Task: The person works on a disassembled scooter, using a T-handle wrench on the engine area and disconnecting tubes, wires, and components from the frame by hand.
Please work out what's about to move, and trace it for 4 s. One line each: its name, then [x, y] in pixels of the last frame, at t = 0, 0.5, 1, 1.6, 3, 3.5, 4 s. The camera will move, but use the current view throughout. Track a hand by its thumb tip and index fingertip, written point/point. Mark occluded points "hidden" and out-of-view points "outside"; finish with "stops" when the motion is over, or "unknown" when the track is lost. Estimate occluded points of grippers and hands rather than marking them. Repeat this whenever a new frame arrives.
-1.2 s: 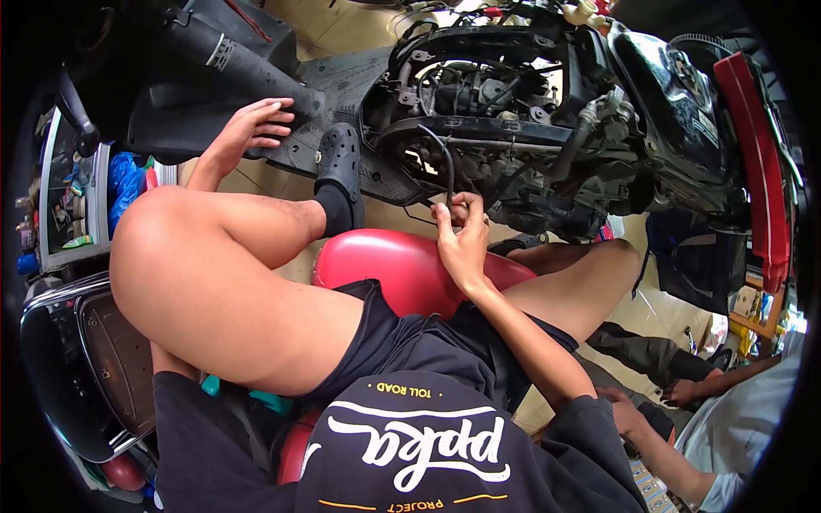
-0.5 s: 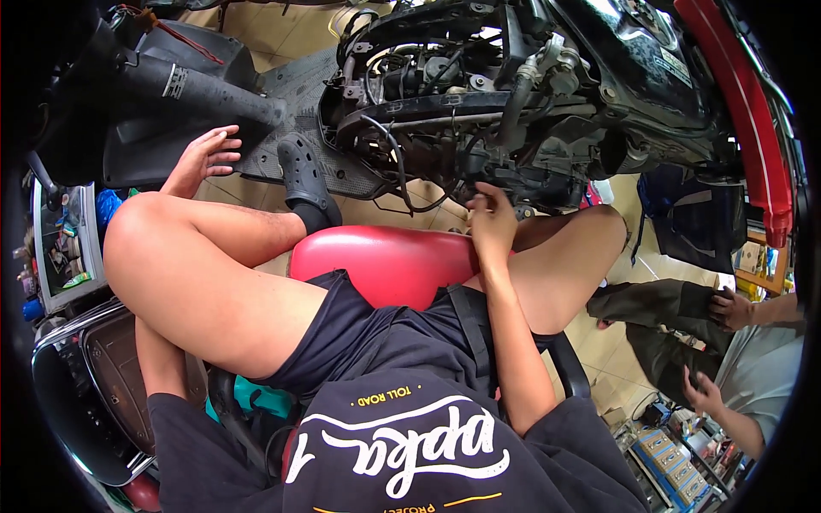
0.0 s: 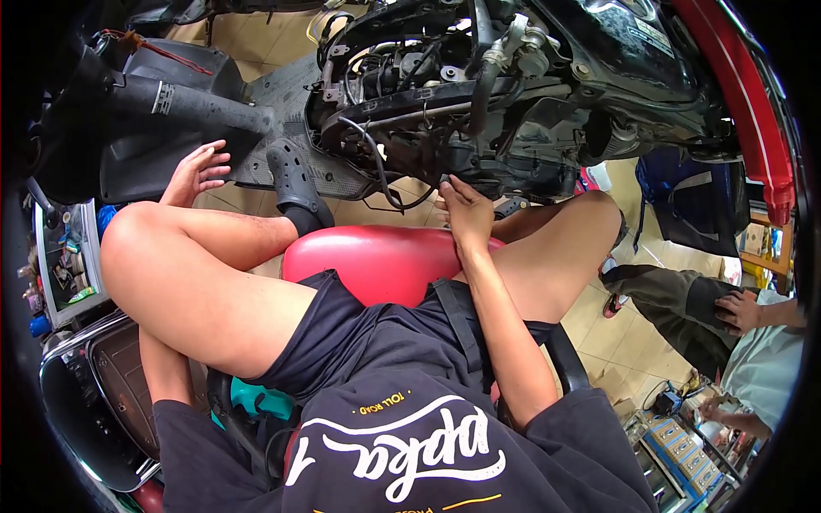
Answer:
black folding kick-start pedal: [459, 187] [474, 204] [459, 215] [480, 192] stops
left hand: [215, 146]/[226, 141] [217, 144]/[229, 140] [232, 135]/[244, 131] [228, 141]/[240, 136] [235, 127]/[245, 122] stops
right hand: [450, 185]/[452, 177] [481, 204]/[492, 203] [463, 237]/[470, 224] [510, 202]/[496, 201] [587, 157]/[572, 144] [562, 150]/[555, 139] [565, 152]/[561, 143]

